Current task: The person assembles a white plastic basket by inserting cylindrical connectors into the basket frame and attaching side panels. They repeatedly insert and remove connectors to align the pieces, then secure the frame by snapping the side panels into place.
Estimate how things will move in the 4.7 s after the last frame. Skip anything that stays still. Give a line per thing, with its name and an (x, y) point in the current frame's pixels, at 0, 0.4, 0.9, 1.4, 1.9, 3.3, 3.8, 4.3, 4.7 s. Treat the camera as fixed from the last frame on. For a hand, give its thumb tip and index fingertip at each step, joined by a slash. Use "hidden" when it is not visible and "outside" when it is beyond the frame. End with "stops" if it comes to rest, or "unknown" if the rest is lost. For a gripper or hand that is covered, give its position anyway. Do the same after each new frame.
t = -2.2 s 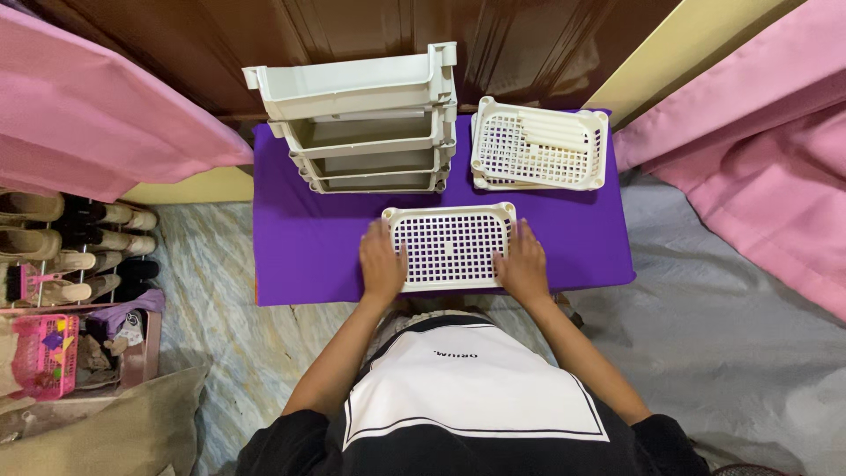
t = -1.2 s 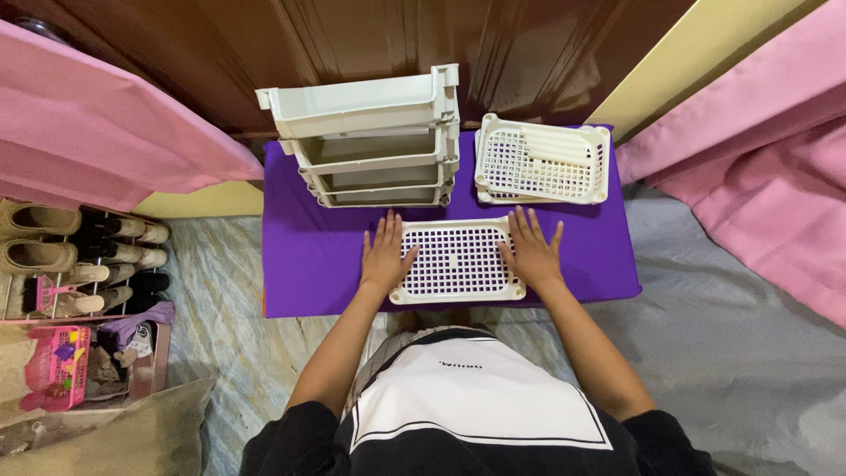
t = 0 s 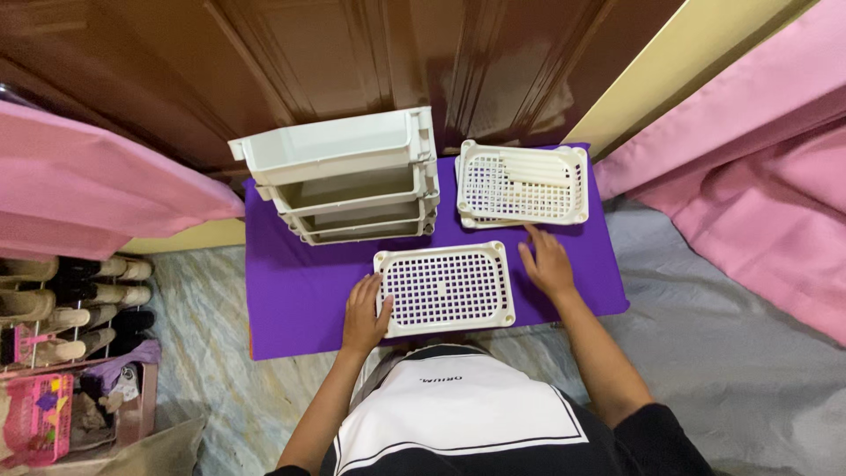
white cylindrical connector rod: (537, 178) (537, 178) (528, 179) (528, 186) (528, 215) (473, 290) (469, 286) (452, 281) (450, 277)
white cylindrical connector rod: (535, 160) (535, 160) (526, 161) (526, 176) (528, 186) (387, 296) (396, 291) (417, 289) (418, 289)
white cylindrical connector rod: (535, 172) (535, 172) (526, 173) (524, 183) (539, 193) (458, 270) (450, 269) (438, 280) (436, 281)
white cylindrical connector rod: (535, 165) (535, 165) (525, 168) (525, 179) (533, 188) (395, 272) (402, 279) (422, 285) (423, 286)
left hand: (389, 299)/(379, 276) (387, 284)/(378, 266) (381, 287)/(372, 271) (385, 287)/(378, 272) (387, 288)/(380, 271) (385, 251)/(399, 246) (409, 268)/(415, 261) (430, 275)/(421, 276) (426, 280)/(413, 278)
right hand: (522, 248)/(528, 226) (536, 192)/(534, 162) (535, 196)/(536, 164) (534, 202)/(531, 177) (513, 206)/(517, 198) (457, 268)/(447, 270) (448, 269)/(444, 270) (433, 282)/(447, 296) (434, 283)/(448, 288)

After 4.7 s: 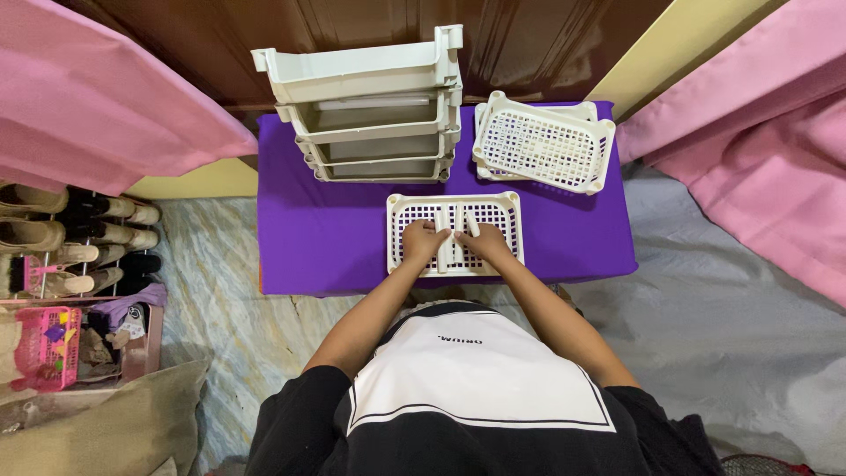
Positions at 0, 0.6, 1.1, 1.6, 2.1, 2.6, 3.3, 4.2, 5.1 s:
white cylindrical connector rod: (473, 230) (506, 215) (539, 188) (541, 185) (529, 187) (530, 184) (528, 185) (530, 183) (525, 188)
left hand: (449, 232)/(434, 229) (437, 232)/(420, 222) (436, 233)/(427, 224) (405, 233)/(391, 214) (398, 234)/(387, 216) stops
right hand: (456, 236)/(468, 243) (495, 214)/(495, 207) (532, 191)/(547, 181) (524, 193)/(524, 192) (519, 204)/(519, 197) (514, 199)/(520, 193) (516, 199)/(520, 194) (512, 168)/(519, 195) (508, 174)/(517, 201)

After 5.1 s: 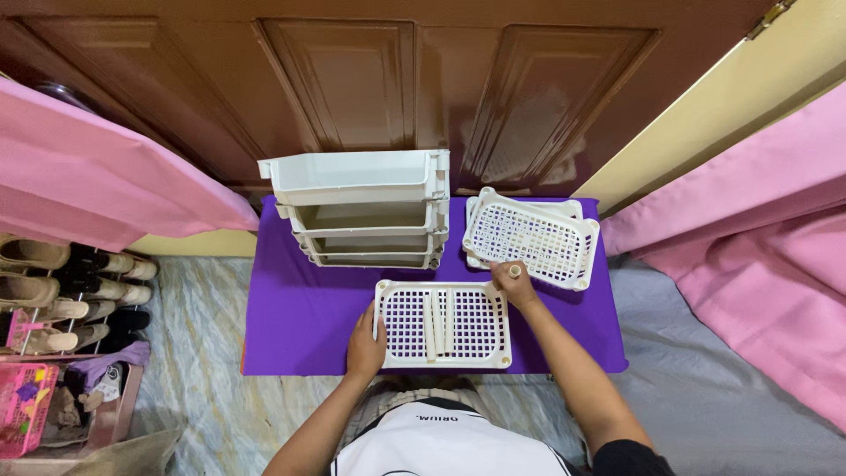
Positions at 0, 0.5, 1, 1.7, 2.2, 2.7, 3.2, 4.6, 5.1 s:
white cylindrical connector rod: (428, 328) (428, 328) (428, 328) (428, 328) (428, 328) (428, 328) (428, 328) (372, 287) (363, 275)
left hand: (381, 319)/(373, 301) (381, 319)/(373, 301) (379, 321)/(372, 301) (380, 320)/(373, 302) (379, 318)/(372, 301) (380, 318)/(373, 300) (380, 318)/(372, 300) (378, 290)/(376, 277) (370, 275)/(365, 267)
right hand: (492, 262)/(501, 288) (489, 274)/(498, 281) (501, 265)/(499, 288) (498, 263)/(500, 290) (486, 271)/(493, 276) (503, 257)/(499, 283) (504, 254)/(498, 276) (465, 342)/(494, 311) (429, 348)/(454, 305)

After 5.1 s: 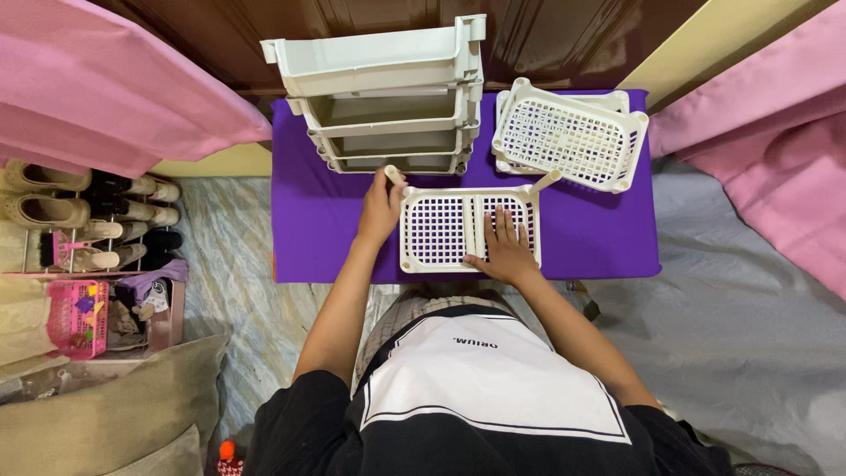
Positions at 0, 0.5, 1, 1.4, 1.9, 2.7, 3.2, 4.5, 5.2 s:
left hand: (401, 182)/(395, 173) (403, 185)/(397, 172) (409, 186)/(409, 176) (406, 194)/(406, 184) (409, 174)/(407, 182) (400, 158)/(410, 175) (410, 160)/(409, 183) (410, 157)/(407, 184) (413, 158)/(413, 178)

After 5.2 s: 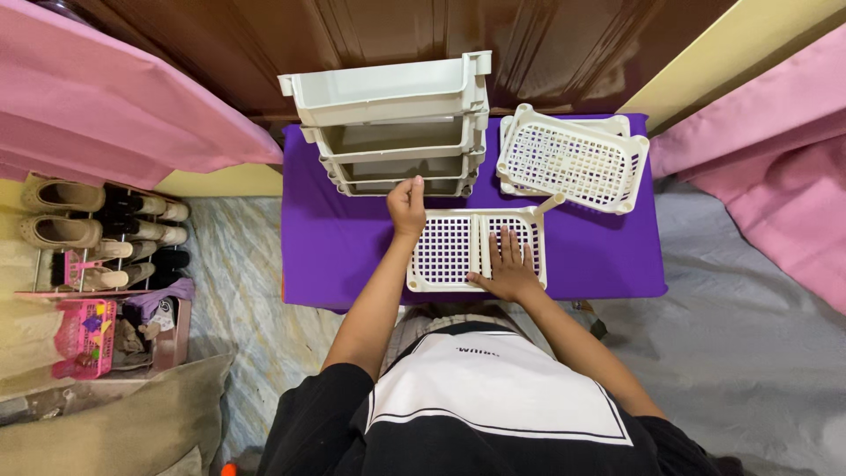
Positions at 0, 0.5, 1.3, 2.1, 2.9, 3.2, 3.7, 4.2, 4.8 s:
white cylindrical connector rod: (485, 246) (485, 246) (482, 243) (553, 254) (556, 280) (555, 290) (557, 283) (557, 291) (556, 283)
left hand: (418, 179)/(418, 199) (418, 177)/(412, 204) (414, 233)/(397, 215) (416, 244)/(410, 233) stops
right hand: (468, 277)/(494, 236) (469, 274)/(492, 234) (480, 259)/(490, 232) (556, 251)/(561, 245) (540, 275)/(542, 286) (537, 282)/(542, 293) (537, 285)/(543, 288) (547, 269)/(542, 294) (532, 276)/(544, 291)

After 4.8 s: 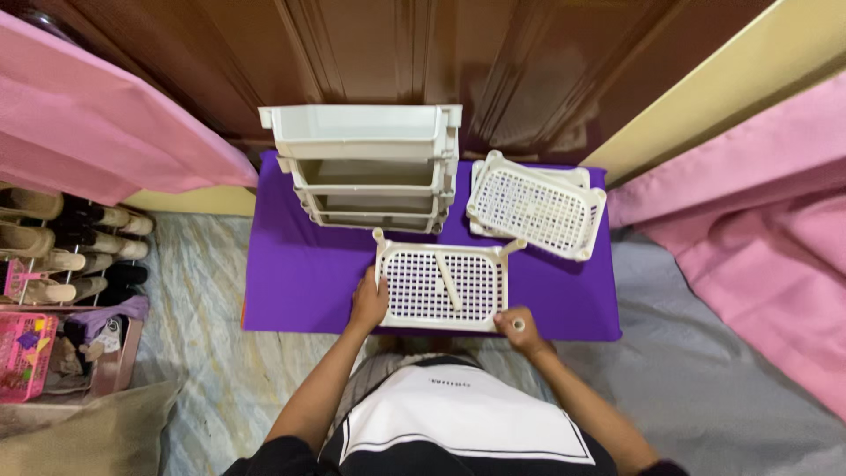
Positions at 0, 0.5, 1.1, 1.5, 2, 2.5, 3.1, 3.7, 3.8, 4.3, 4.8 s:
white cylindrical connector rod: (448, 282) (448, 282) (448, 282) (448, 282) (448, 282) (448, 282) (447, 282) (421, 281) (391, 269) (356, 292) (380, 301)
left hand: (383, 279)/(380, 269) (383, 282)/(380, 273) (385, 279)/(382, 273) (385, 281)/(381, 274) (385, 281)/(382, 273) (388, 282)/(377, 265) (446, 299)/(467, 291) (427, 281)/(430, 273) (402, 276)/(403, 271) (373, 286)/(370, 299) (397, 293)/(393, 307)

